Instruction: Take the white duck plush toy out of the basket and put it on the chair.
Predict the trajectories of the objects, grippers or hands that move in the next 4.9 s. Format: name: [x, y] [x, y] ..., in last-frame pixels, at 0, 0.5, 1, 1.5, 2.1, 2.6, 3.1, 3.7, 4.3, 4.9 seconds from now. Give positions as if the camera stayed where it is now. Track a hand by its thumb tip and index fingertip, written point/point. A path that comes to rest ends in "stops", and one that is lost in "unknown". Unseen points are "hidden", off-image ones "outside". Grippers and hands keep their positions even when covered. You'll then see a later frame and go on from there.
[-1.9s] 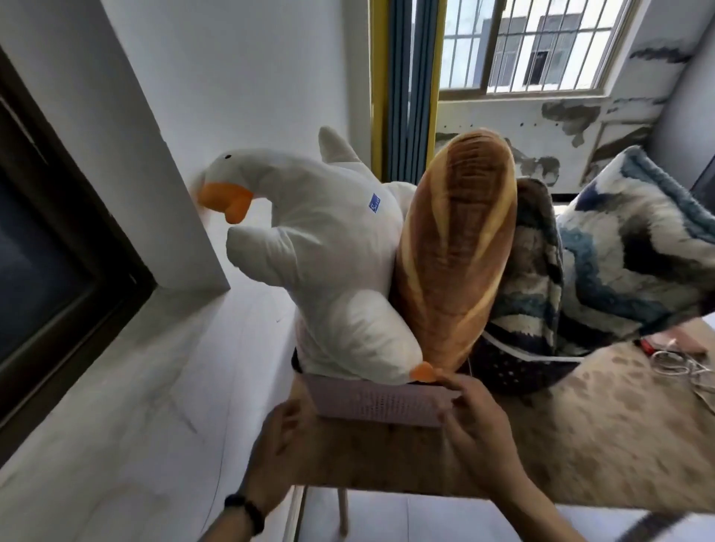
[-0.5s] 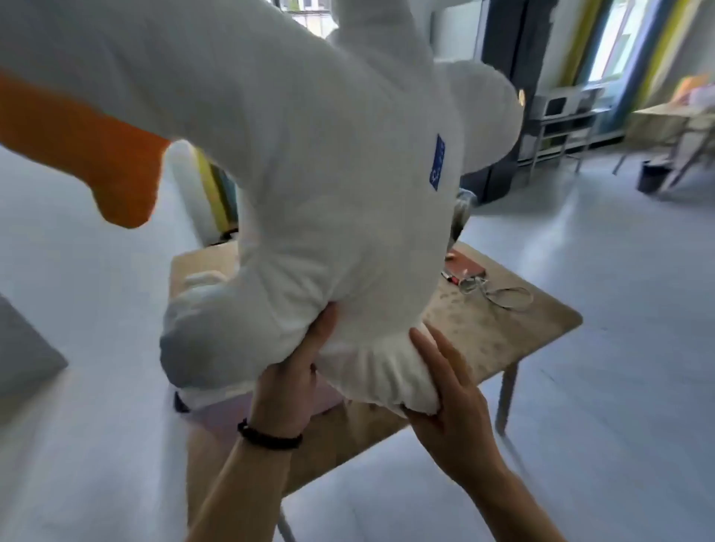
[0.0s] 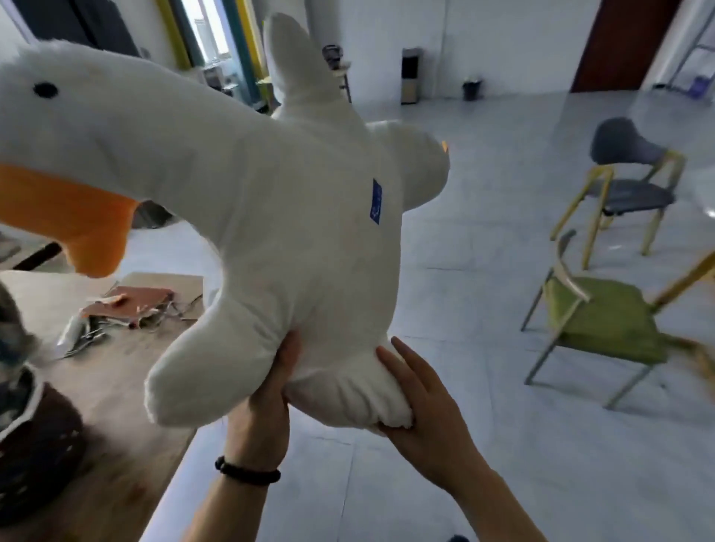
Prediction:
white duck plush toy: [307, 229] [482, 141] [508, 99] [574, 81] [610, 61] [662, 77] [647, 137] [635, 147] [628, 155] [629, 154]
left hand: [295, 332]/[271, 305] [466, 195]/[455, 192] [492, 125]/[486, 126] [557, 94]/[551, 97] [595, 76]/[590, 80] [644, 86]/[637, 94] [632, 143]/[624, 151] [625, 142]/[619, 138] [624, 156]/[620, 147] [631, 160]/[637, 155]
right hand: [368, 418]/[382, 345] [489, 265]/[507, 221] [498, 173]/[524, 147] [546, 139]/[572, 118] [586, 104]/[610, 89] [631, 112]/[653, 105] [627, 159]/[639, 158] [629, 166]/[624, 178] [623, 167]/[630, 179] [606, 176]/[623, 180]

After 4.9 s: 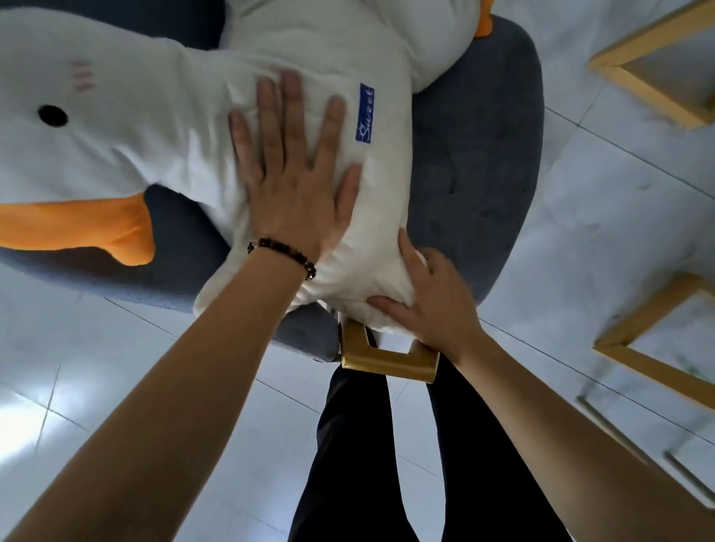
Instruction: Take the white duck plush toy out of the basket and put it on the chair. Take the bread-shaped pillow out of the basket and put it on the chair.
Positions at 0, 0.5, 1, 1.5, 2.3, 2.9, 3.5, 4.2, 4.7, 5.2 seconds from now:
white duck plush toy: [307, 140] [299, 131] [302, 134] [309, 135] [312, 175] [320, 196] [320, 196] [320, 196] hidden hidden
left hand: [351, 160]/[324, 90] [324, 167]/[292, 111] [369, 219]/[365, 159] [298, 155]/[271, 84] [347, 251]/[335, 184] [314, 330]/[291, 284] unknown
right hand: [371, 295]/[403, 228] [360, 109]/[390, 58] [383, 65]/[407, 17] [369, 290]/[392, 231] [370, 311]/[398, 228] [414, 318]/[434, 273] unknown

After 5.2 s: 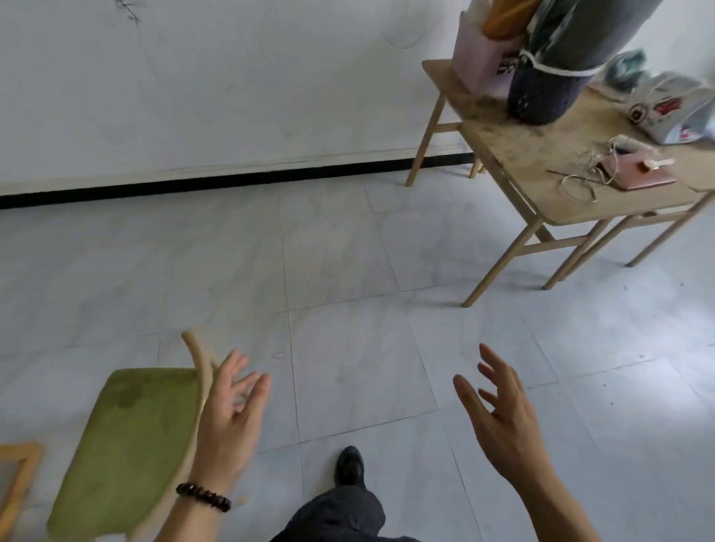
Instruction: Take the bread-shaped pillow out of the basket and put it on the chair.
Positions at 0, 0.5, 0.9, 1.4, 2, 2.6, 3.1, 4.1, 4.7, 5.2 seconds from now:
bread-shaped pillow: [511, 17] [511, 17] [511, 17] [511, 17] [563, 5] outside outside [161, 59] [18, 240] [74, 395]
left hand: [265, 378]/[242, 346] [395, 170]/[383, 152] [420, 76]/[403, 68] [435, 15]/[426, 11] outside outside outside outside/[255, 7] [21, 121]/[21, 161] [20, 309]/[45, 340]
right hand: [459, 381]/[477, 344] [510, 208]/[533, 201] [502, 94]/[518, 83] [496, 26]/[514, 18] outside outside outside [220, 20]/[194, 66] [22, 137]/outside outside

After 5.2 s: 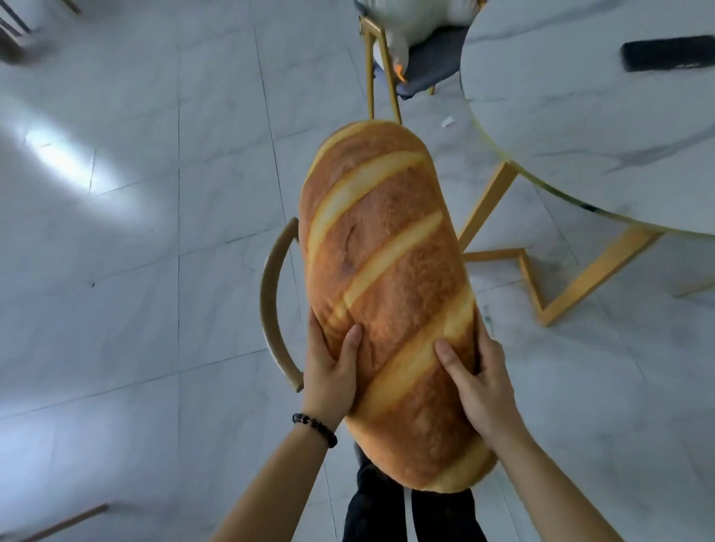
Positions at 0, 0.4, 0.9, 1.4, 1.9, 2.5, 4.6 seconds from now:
bread-shaped pillow: [393, 302] [349, 301] [341, 295] [341, 293] [343, 297] [353, 296] [347, 297]
left hand: [359, 324]/[323, 296] [328, 308]/[291, 303] [320, 297]/[302, 285] [321, 301]/[302, 288] [323, 300]/[305, 288] [332, 291]/[309, 274] [384, 291]/[380, 272]
right hand: [438, 341]/[461, 303] [372, 325]/[391, 310] [364, 323]/[381, 306] [339, 274]/[352, 252] [373, 308]/[388, 289] [338, 373]/[380, 332] [327, 365]/[383, 338]

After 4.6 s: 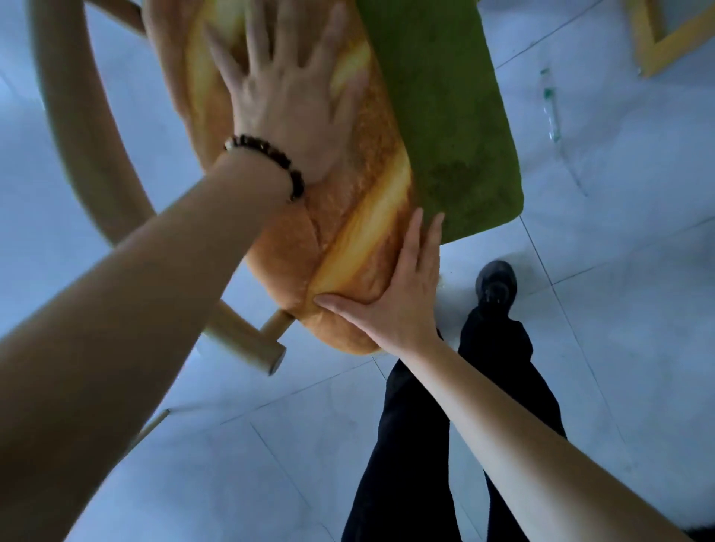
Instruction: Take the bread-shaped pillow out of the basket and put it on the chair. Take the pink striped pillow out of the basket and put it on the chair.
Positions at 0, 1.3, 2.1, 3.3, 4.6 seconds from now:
bread-shaped pillow: [302, 145] [333, 99] stops

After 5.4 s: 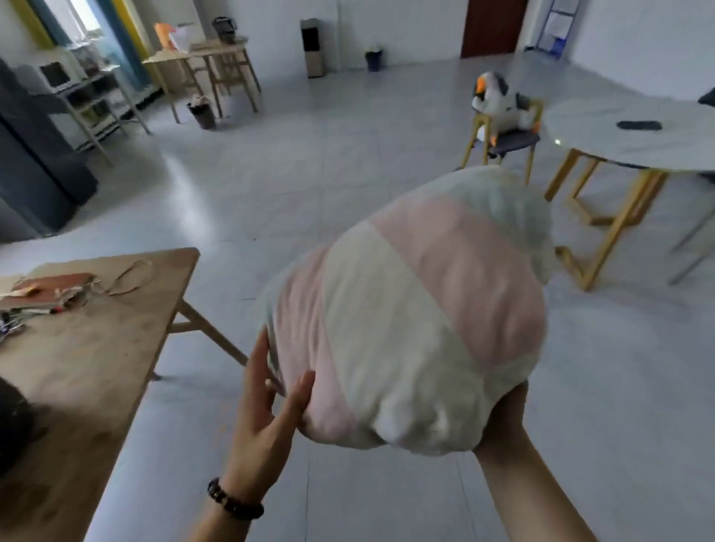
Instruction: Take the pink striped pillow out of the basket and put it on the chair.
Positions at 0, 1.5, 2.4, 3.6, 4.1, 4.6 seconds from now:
pink striped pastel pillow: [408, 313] outside outside outside outside outside
left hand: [314, 366]/[275, 313] outside outside outside outside outside
right hand: [480, 337]/[434, 323] outside outside outside outside outside

